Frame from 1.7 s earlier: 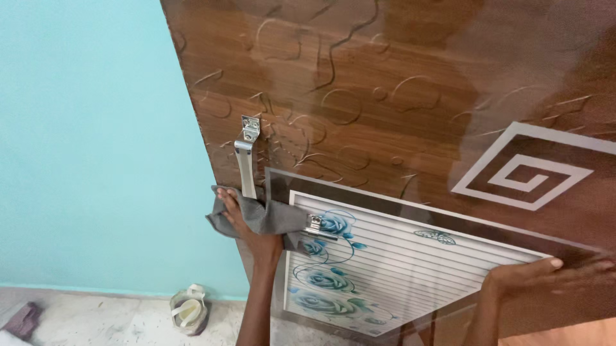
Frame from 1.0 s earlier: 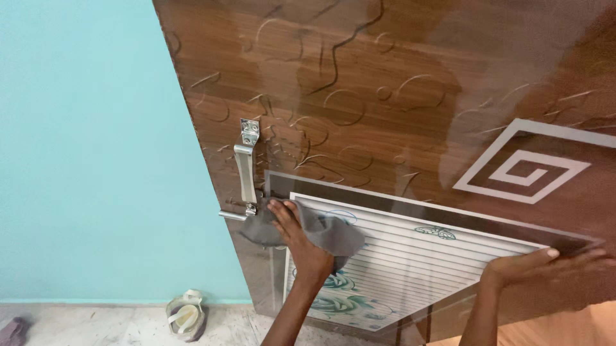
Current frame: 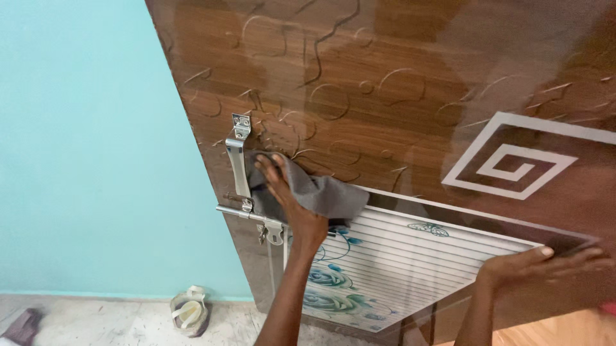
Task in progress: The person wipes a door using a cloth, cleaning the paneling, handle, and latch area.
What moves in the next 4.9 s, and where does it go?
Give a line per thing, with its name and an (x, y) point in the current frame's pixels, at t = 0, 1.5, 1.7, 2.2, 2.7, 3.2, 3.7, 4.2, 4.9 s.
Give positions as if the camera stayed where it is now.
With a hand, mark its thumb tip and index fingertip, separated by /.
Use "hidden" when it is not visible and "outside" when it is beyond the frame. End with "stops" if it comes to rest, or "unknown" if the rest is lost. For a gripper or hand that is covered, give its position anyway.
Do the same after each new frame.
grey cleaning cloth: (306, 195) (405, 259) (419, 263) (525, 270) (546, 245) (462, 208) (439, 216) (424, 208) (409, 182)
left hand: (329, 182)/(273, 158) (439, 267)/(430, 233) (454, 273)/(458, 242) (407, 233)/(410, 218) (335, 185)/(309, 162) (331, 187)/(306, 165) (324, 195)/(312, 171) (320, 203)/(302, 179) (311, 196)/(302, 176)
right hand: (551, 252)/(598, 248) (431, 285)/(439, 256) (454, 276)/(444, 256) (511, 257)/(542, 242) (520, 234)/(569, 223) (426, 196)/(459, 170) (402, 202)/(448, 182) (383, 191)/(440, 175) (360, 166)/(404, 135)

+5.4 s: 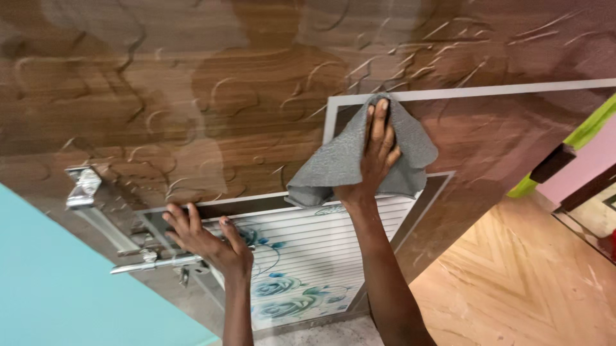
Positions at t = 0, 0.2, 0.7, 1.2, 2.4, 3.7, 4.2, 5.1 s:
grey cleaning cloth: (371, 157) (396, 152) (478, 155) (519, 144) (469, 164) (354, 172) (326, 203) (414, 204)
left hand: (225, 218)/(195, 204) (267, 222)/(239, 210) (313, 225)/(293, 211) (311, 226)/(291, 212) (312, 226)/(292, 213) (304, 230)/(287, 221) (310, 230)/(277, 222) (307, 231)/(287, 218)
right hand: (335, 139)/(372, 109) (363, 138)/(404, 110) (438, 139)/(492, 113) (481, 144)/(500, 129) (430, 155)/(480, 130) (315, 169)/(338, 139) (296, 214)/(287, 194) (403, 200)/(416, 175)

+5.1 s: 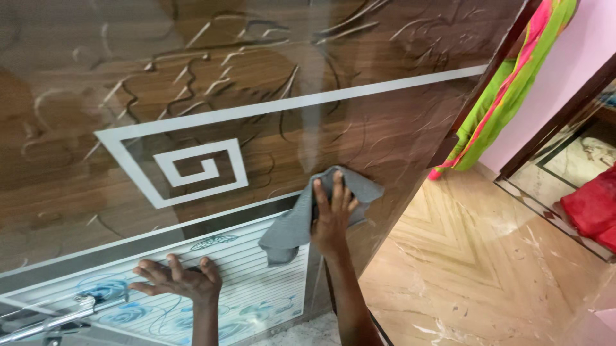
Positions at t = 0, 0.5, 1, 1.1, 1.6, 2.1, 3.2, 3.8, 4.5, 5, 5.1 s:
grey cleaning cloth: (320, 211) (368, 199) (377, 213) (373, 216) (315, 222) (300, 229) (254, 184) (117, 177) outside outside outside
left hand: (203, 262)/(170, 254) (198, 264)/(165, 255) (199, 265)/(164, 255) (199, 265)/(165, 256) (210, 265)/(182, 263) (319, 249)/(295, 225) (304, 178)/(291, 151) (187, 158)/(125, 123) outside outside outside
right hand: (312, 207)/(315, 181) (343, 196)/(379, 167) (346, 214)/(373, 188) (342, 218)/(370, 192) (282, 227)/(321, 199) (279, 231)/(291, 201) (363, 205)/(383, 184) (362, 202)/(383, 182) (366, 201)/(386, 181) stops

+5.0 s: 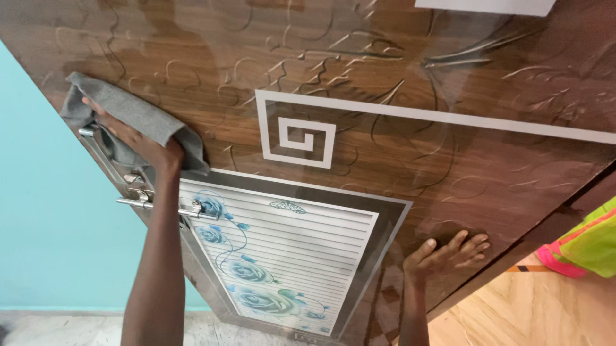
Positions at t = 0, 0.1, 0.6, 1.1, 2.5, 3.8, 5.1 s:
grey cleaning cloth: (133, 125) (148, 136) (243, 161) (298, 169) (120, 155) (139, 195) (246, 232)
left hand: (139, 115)/(94, 106) (155, 125)/(112, 118) (268, 151)/(230, 130) (335, 183)/(339, 157) (133, 141)/(104, 147) (138, 171)/(117, 182) (270, 225)/(234, 215)

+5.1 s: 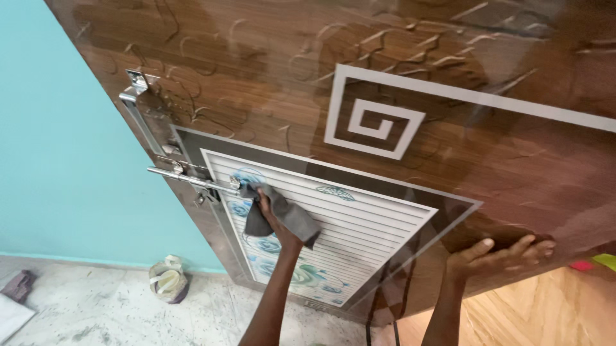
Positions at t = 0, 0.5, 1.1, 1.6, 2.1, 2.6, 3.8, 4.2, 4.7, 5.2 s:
grey cleaning cloth: (279, 217) (251, 216) (247, 217) (229, 226) (190, 204) (228, 219) (270, 208) (318, 211) (337, 213) (368, 210)
left hand: (304, 211)/(268, 198) (266, 210)/(231, 197) (271, 219)/(251, 204) (241, 218)/(219, 208) (210, 204)/(205, 190) (236, 217)/(212, 211) (299, 236)/(301, 219) (274, 212)/(282, 207) (284, 168)/(286, 147) (278, 164)/(279, 146)
right hand: (496, 241)/(535, 239) (414, 194)/(452, 184) (397, 197)/(435, 196) (402, 194)/(433, 184) (399, 196)/(433, 183) (400, 196)/(436, 184) (280, 217)/(285, 210) (314, 213)/(330, 198) (318, 203)/(326, 186) (333, 200)/(380, 185)

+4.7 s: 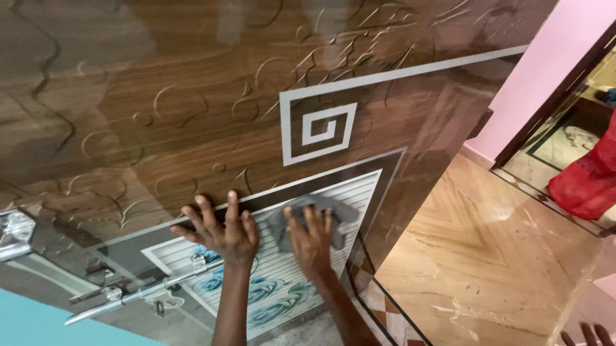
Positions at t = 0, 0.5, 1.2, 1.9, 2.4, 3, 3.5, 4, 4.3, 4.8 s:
grey cleaning cloth: (310, 221) (334, 202) (407, 185) (424, 173) (395, 178) (453, 138) (457, 137) (460, 124) (478, 103) (427, 114)
left hand: (245, 211)/(233, 191) (238, 212)/(226, 194) (240, 211)/(226, 192) (235, 212)/(221, 192) (235, 212)/(219, 191) (230, 211)/(214, 190) stops
right hand: (287, 224)/(287, 205) (299, 213)/(332, 176) (390, 186)/(434, 159) (409, 178)/(442, 151) (367, 192)/(395, 158) (438, 131)/(464, 107) (436, 134)/(464, 107) (439, 111)/(468, 82) (463, 90)/(502, 62) (400, 104)/(432, 71)

